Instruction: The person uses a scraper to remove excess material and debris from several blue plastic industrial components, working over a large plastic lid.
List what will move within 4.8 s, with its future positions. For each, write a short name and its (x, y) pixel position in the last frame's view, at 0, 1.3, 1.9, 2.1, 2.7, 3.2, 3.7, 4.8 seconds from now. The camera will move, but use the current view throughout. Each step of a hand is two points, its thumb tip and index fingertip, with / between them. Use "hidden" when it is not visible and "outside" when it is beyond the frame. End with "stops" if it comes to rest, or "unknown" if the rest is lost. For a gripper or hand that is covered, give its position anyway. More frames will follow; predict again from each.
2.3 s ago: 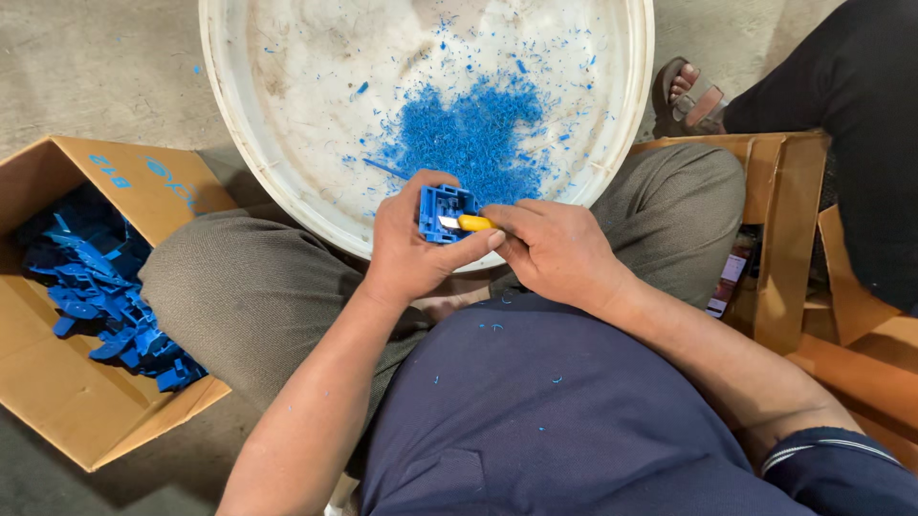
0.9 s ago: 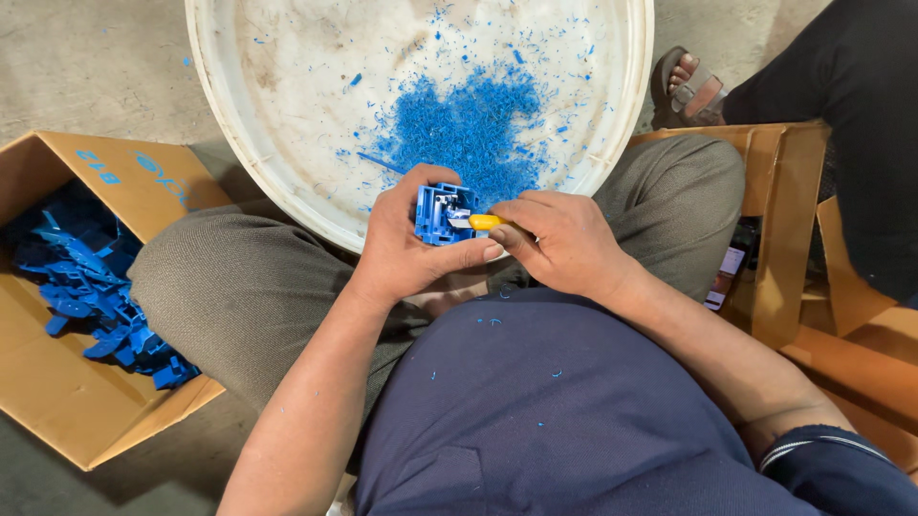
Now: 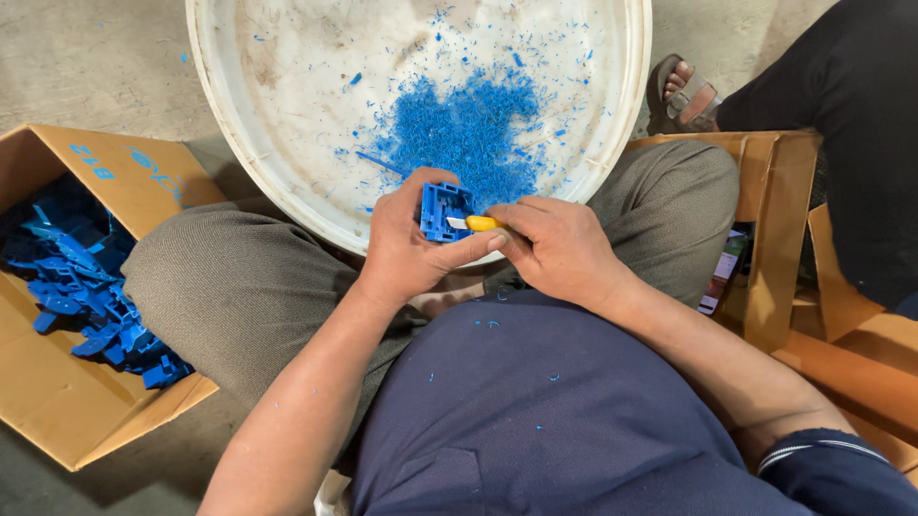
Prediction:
left hand: (496, 239)/(460, 194) (478, 234)/(461, 189) (484, 238)/(455, 193) (497, 233)/(454, 188) (508, 233)/(458, 187) (505, 228)/(454, 184) (502, 229)/(462, 192) (497, 244)/(461, 189)
right hand: (492, 235)/(490, 215) (496, 224)/(511, 229) (487, 225)/(481, 207) (502, 218)/(482, 186) (496, 212)/(500, 224) (499, 220)/(495, 220) (496, 227)/(494, 229) (501, 228)/(491, 203)

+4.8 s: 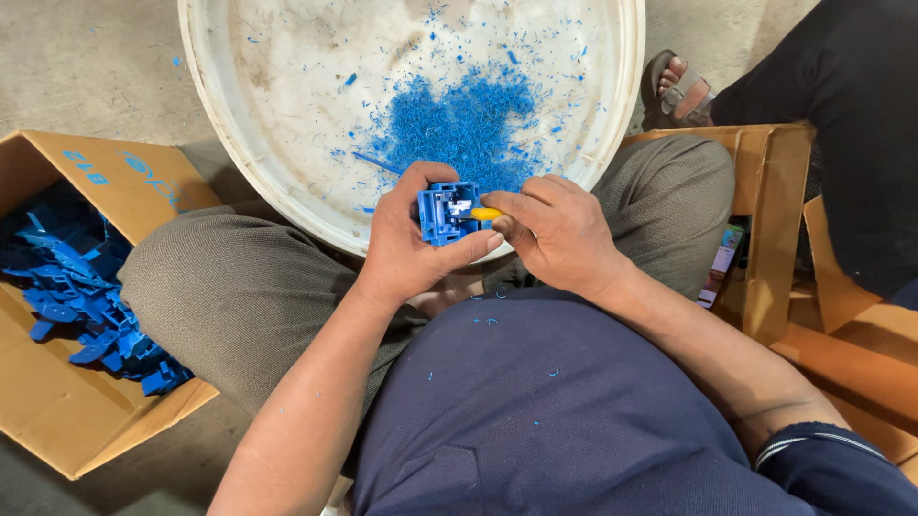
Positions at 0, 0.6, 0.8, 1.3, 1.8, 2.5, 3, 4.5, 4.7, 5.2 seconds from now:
yellow utility knife: (485, 214) (484, 212) (484, 213) (483, 214) (481, 213) (477, 215) (475, 234) (507, 152) (507, 139) (523, 130)
blue plastic component: (449, 212) (450, 212) (448, 212) (449, 212) (448, 213) (444, 216) (449, 226) (442, 187) (462, 184) (490, 169)
left hand: (493, 241)/(456, 187) (493, 239)/(458, 189) (492, 237)/(457, 188) (493, 237)/(458, 187) (490, 239)/(456, 190) (488, 238)/(454, 188) (476, 254)/(462, 203) (485, 214)/(424, 153) (493, 217)/(448, 156) (526, 219)/(502, 143)
right hand: (496, 226)/(486, 201) (495, 223)/(487, 200) (496, 224)/(486, 200) (498, 225)/(486, 201) (494, 224)/(484, 202) (491, 222)/(482, 206) (487, 239)/(485, 232) (506, 158)/(481, 164) (501, 161)/(482, 138) (502, 164)/(495, 128)

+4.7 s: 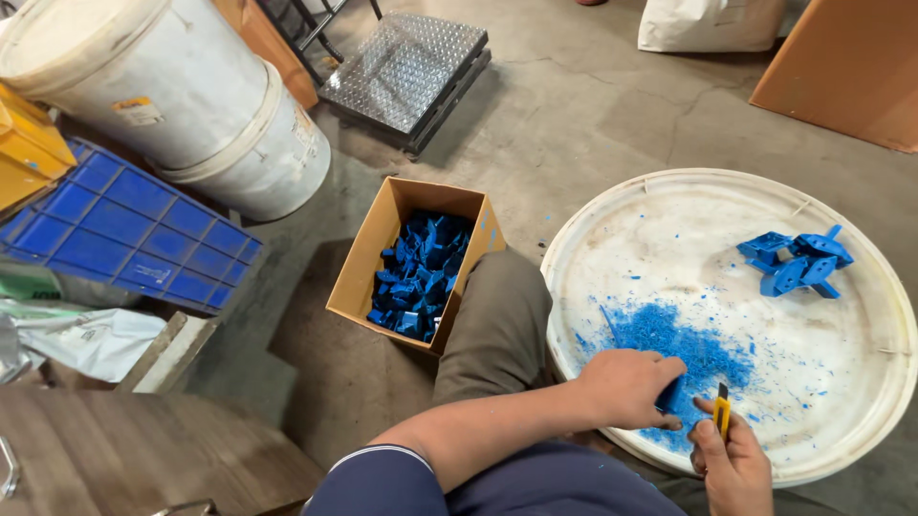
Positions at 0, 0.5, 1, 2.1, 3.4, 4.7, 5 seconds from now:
yellow utility knife: (721, 416) (737, 412) (739, 437) (708, 441) (684, 434) (803, 413) (772, 310)
blue plastic component: (670, 393) (694, 405) (684, 417) (655, 417) (638, 406) hidden hidden
blue plastic component: (783, 278) (783, 278) (783, 278) (783, 278) (783, 278) (783, 278) (752, 272)
left hand: (675, 426)/(673, 374) (698, 441)/(713, 387) (666, 386)/(676, 392) (658, 372)/(656, 394) (641, 408)/(643, 393) (498, 293)/(495, 284) (628, 376)/(622, 369)
right hand: (706, 422)/(702, 402) (705, 417)/(716, 396) (707, 435)/(716, 416) (711, 451)/(711, 426) (688, 434)/(685, 443) (777, 406)/(794, 400) (754, 318)/(772, 294)

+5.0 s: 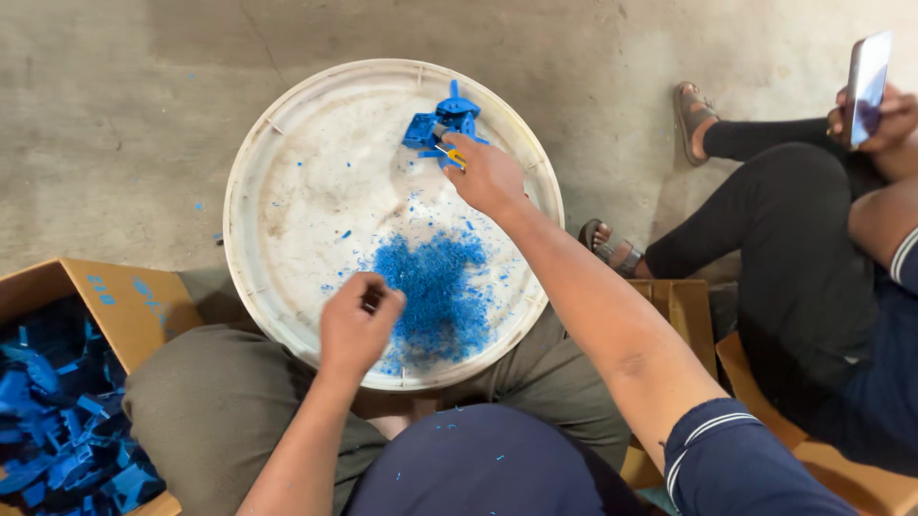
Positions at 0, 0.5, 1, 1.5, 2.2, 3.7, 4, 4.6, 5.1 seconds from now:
yellow utility knife: (455, 158) (446, 185) (475, 315) (467, 291) (458, 302) (447, 313) (446, 323) (444, 319) (447, 345)
blue plastic component: (448, 158) (434, 189) (450, 327) (426, 321) (417, 313) (423, 326) (422, 325) (424, 319) (428, 343)
left hand: (389, 306)/(379, 301) (409, 283)/(398, 284) (423, 290)/(435, 286) (428, 288)/(432, 279) (427, 280)/(425, 292) (425, 276)/(418, 294) (426, 276)/(418, 294) (425, 278)/(418, 295) (425, 288)/(418, 305)
right hand: (446, 173)/(447, 141) (440, 194)/(446, 184) (461, 337)/(464, 309) (467, 300)/(459, 284) (437, 309)/(445, 295) (418, 358)/(447, 313) (417, 354)/(448, 328) (421, 354)/(448, 329) (418, 369)/(452, 349)

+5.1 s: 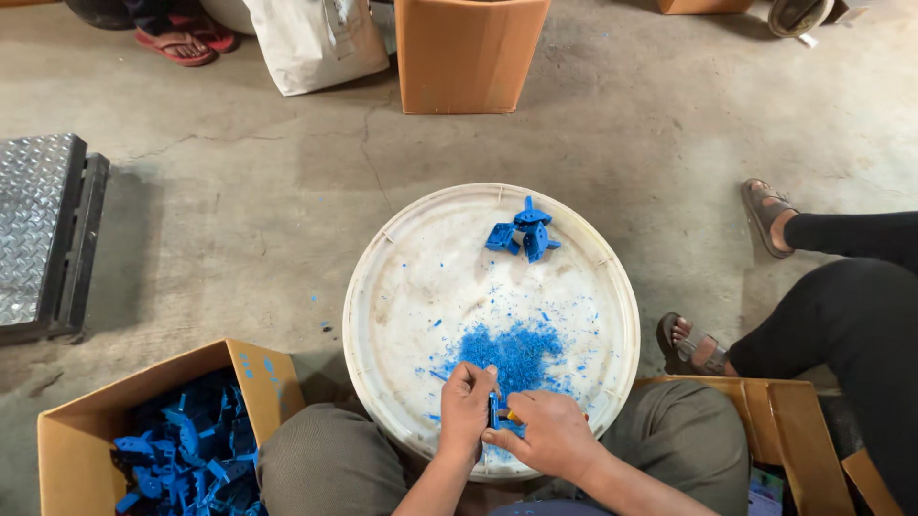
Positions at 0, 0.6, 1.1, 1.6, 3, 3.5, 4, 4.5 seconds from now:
yellow utility knife: (512, 416) (511, 413) (535, 379) (532, 368) (530, 378) (527, 387) (532, 374) (528, 376)
blue plastic component: (495, 410) (495, 401) (500, 383) (502, 386) (503, 378) (504, 382) (495, 380) (501, 386)
right hand: (486, 437)/(517, 420) (486, 433)/(521, 424) (515, 386)/(528, 385) (504, 403)/(534, 372) (507, 399)/(537, 391) (504, 395)/(533, 395) (504, 404)/(526, 375) (502, 405)/(525, 378)

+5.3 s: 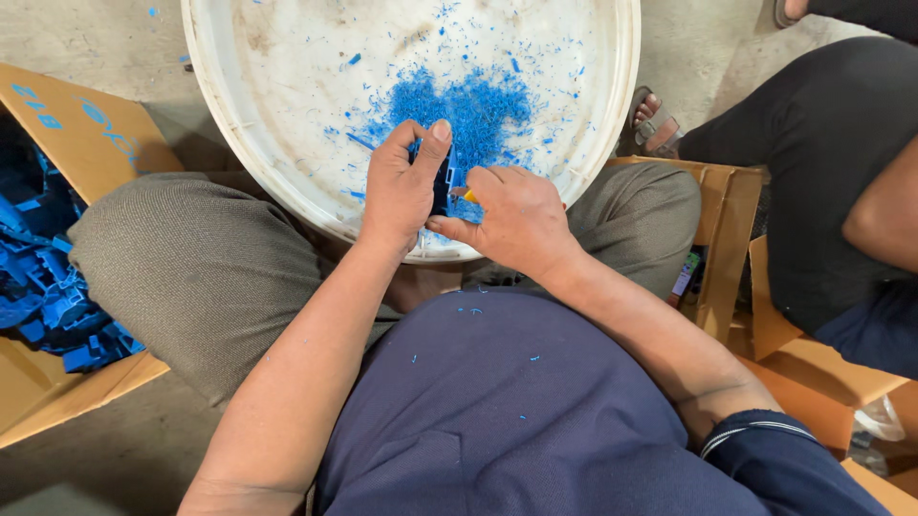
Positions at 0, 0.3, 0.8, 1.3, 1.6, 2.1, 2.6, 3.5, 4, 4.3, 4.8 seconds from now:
yellow utility knife: (470, 195) (471, 202) (470, 201) (472, 208) (483, 176) (481, 181) (478, 182) (479, 182) (479, 184) (476, 199) (483, 186)
left hand: (444, 127)/(438, 161) (438, 123)/(432, 161) (436, 122)/(432, 161) (427, 120)/(431, 153) (425, 123)/(426, 148) (440, 124)/(430, 147) (442, 126)/(431, 149) (441, 125)/(434, 150) (442, 129)/(431, 154) (450, 132)/(432, 149) (432, 128)/(419, 142)
right hand: (432, 228)/(474, 200) (430, 225)/(478, 206) (430, 227)/(478, 206) (432, 223)/(482, 214) (444, 206)/(475, 177) (443, 210)/(479, 183) (442, 211)/(480, 186) (442, 211)/(481, 187) (440, 211)/(481, 189) (441, 221)/(485, 212) (448, 207)/(482, 204)

